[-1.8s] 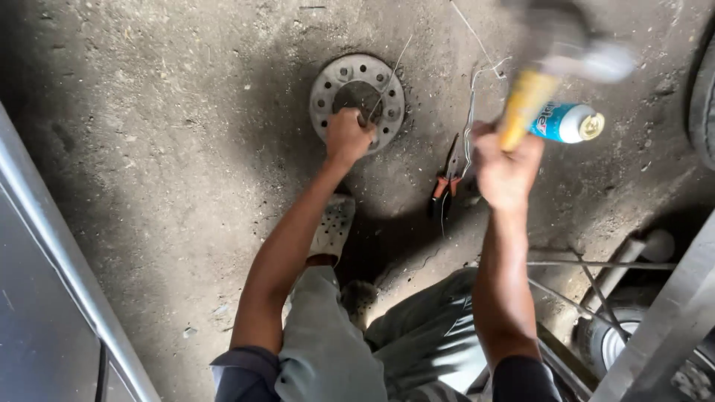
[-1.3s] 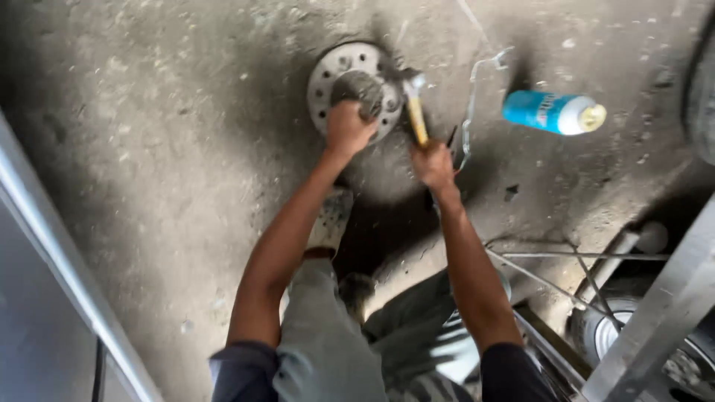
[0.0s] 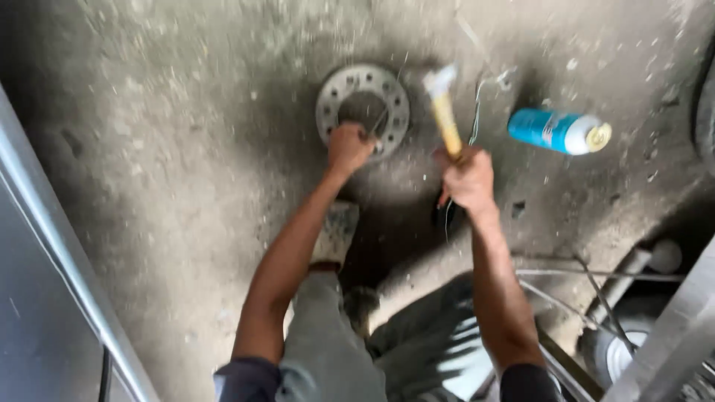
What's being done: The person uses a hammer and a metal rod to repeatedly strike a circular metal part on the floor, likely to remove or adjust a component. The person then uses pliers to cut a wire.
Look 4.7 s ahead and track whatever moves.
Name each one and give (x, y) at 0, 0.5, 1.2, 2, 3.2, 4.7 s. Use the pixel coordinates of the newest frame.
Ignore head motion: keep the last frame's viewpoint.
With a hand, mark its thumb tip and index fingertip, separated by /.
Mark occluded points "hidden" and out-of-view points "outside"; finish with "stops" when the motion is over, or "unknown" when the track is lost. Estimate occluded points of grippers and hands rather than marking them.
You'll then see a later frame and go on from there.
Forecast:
yellow-handled ball-peen hammer: (448, 127) (412, 163) (418, 164) (427, 158) (488, 174) (578, 151)
short thin metal wire: (385, 112) (387, 134) (390, 116) (389, 129) (390, 113) (381, 123)
right hand: (438, 154)/(447, 168) (410, 172)/(417, 181) (414, 175)/(426, 176) (425, 170)/(434, 179) (453, 160)/(462, 159) (506, 157)/(507, 170)

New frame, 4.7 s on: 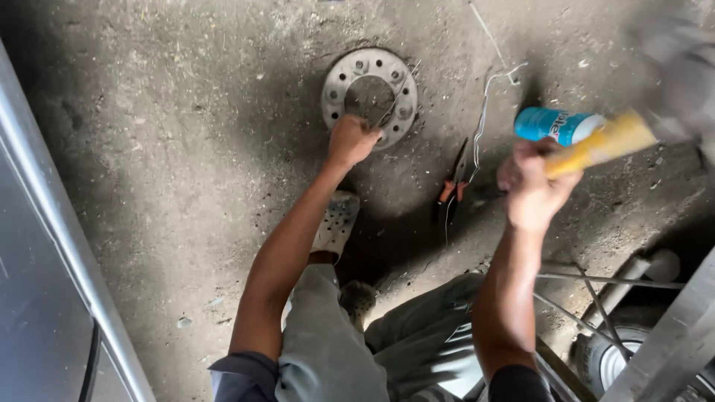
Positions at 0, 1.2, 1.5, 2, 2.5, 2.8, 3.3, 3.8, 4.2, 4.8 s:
yellow-handled ball-peen hammer: (601, 145) (516, 109) (483, 149) (547, 145) (455, 151) (589, 175) (439, 128) (430, 137) (493, 129) (638, 202)
short thin metal wire: (393, 105) (398, 95) (401, 94) (402, 91) (397, 110) (395, 98) (398, 88) (406, 84) (401, 95) (386, 108)
left hand: (382, 128)/(369, 135) (385, 127)/(372, 129) (386, 126)/(375, 132) (387, 120)/(375, 124) (389, 131)/(375, 130) (382, 130)/(368, 135) (382, 133)/(371, 146) (398, 104)/(386, 103) (383, 128)/(377, 127) (370, 121)/(366, 127)
right hand: (525, 147)/(525, 161) (478, 140)/(484, 160) (454, 152)/(459, 149) (482, 145)/(485, 162) (441, 167)/(444, 173) (511, 148)/(518, 145) (426, 150)/(433, 159) (414, 155)/(417, 169) (463, 152)/(458, 164) (575, 161)/(579, 170)

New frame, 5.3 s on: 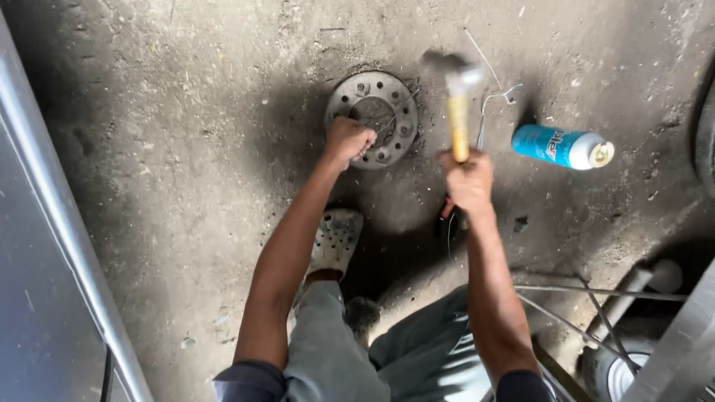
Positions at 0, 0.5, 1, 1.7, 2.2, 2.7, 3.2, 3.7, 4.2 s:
yellow-handled ball-peen hammer: (459, 132) (437, 133) (484, 164) (432, 141) (586, 179) (524, 111) (450, 111) (432, 138) (566, 159)
short thin metal wire: (393, 116) (391, 106) (390, 108) (382, 108) (389, 101) (387, 103) (386, 106) (384, 108) (387, 102)
right hand: (447, 152)/(449, 158) (440, 149)/(445, 151) (455, 159)/(461, 156) (424, 165)/(426, 161) (513, 152)/(511, 166) (495, 138)/(491, 138) (442, 132)/(440, 135) (428, 161)/(440, 161) (503, 142)/(503, 143)

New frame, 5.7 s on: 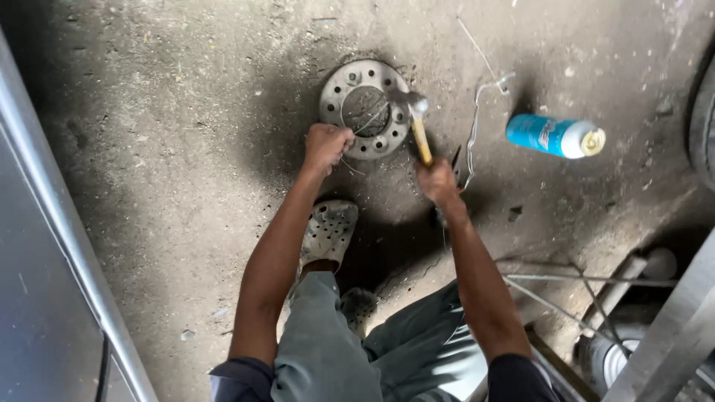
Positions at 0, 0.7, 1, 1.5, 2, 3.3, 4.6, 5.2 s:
yellow-handled ball-peen hammer: (422, 143) (429, 126) (496, 144) (490, 119) (446, 117) (453, 134) (424, 131) (424, 136)
short thin metal wire: (374, 116) (382, 109) (385, 111) (386, 100) (376, 112) (390, 111) (371, 114) (371, 116)
left hand: (350, 140)/(348, 149) (356, 128)/(355, 136) (361, 126)/(355, 137) (364, 124)/(356, 138) (360, 126)/(356, 135) (368, 127)/(362, 130) (359, 134)/(349, 145) (348, 129)/(344, 140)
right hand: (420, 164)/(429, 167) (425, 149)/(435, 157) (460, 148)/(458, 154) (461, 138)/(467, 156) (433, 145)/(442, 148) (446, 159)/(454, 165) (424, 173)/(432, 174) (426, 155)/(430, 157)

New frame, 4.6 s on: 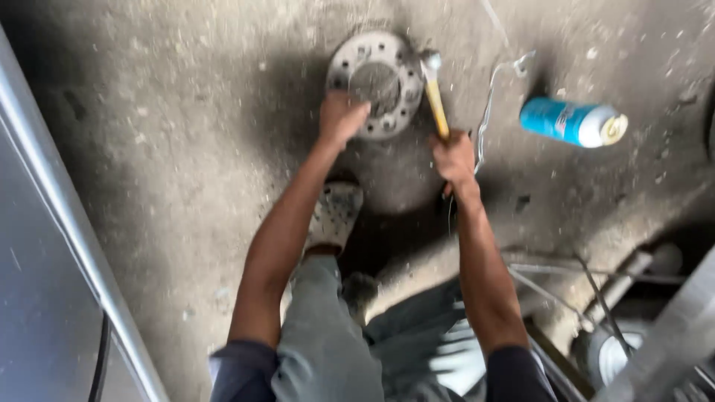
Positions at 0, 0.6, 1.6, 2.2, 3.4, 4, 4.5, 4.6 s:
yellow-handled ball-peen hammer: (437, 112) (435, 117) (562, 100) (502, 103) (451, 107) (447, 113) (438, 127) (450, 121)
left hand: (370, 112)/(358, 123) (358, 106)/(354, 118) (360, 107)/(354, 119) (359, 117)/(351, 129) (375, 110)/(366, 119) (369, 123)/(360, 125) (373, 104)/(367, 115) (374, 99)/(364, 110)
right hand: (434, 155)/(442, 157) (437, 137)/(441, 139) (496, 108)/(504, 125) (467, 136)/(469, 147) (440, 137)/(449, 154) (431, 157)/(439, 160) (431, 152)/(437, 161) (437, 147)/(445, 150)

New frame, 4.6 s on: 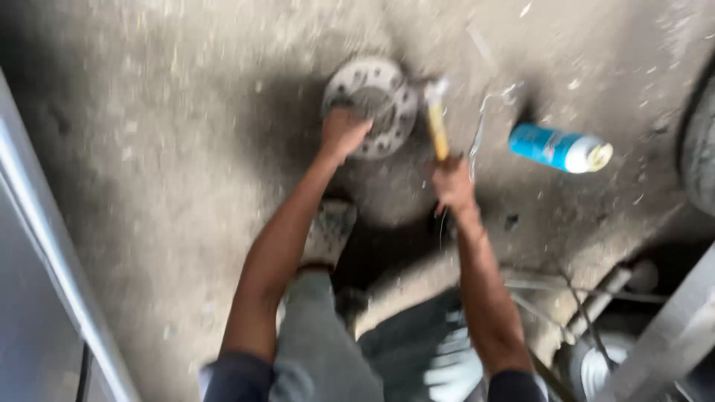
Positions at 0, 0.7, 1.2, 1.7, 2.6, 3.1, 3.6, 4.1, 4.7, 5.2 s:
yellow-handled ball-peen hammer: (438, 134) (442, 114) (421, 141) (573, 151) (437, 153) (437, 153) (437, 153) (437, 153) (437, 153) hidden
short thin metal wire: (382, 109) (382, 107) (381, 104) (394, 93) (391, 99) (470, 81) outside hidden hidden hidden
orange and black long-nose pliers: (444, 204) (444, 204) (444, 204) (444, 204) (444, 204) (487, 199) (523, 245) hidden hidden hidden
left hand: (364, 113)/(354, 123) (365, 122)/(354, 119) (367, 116)/(356, 118) (374, 115)/(363, 119) (383, 127)/(377, 134) (447, 137)/(450, 134) outside unknown
right hand: (427, 159)/(435, 162) (431, 140)/(436, 147) (414, 161)/(424, 169) (504, 144)/(511, 154) (458, 188)/(463, 187) (452, 204)/(479, 197) (461, 232)/(466, 235) unknown

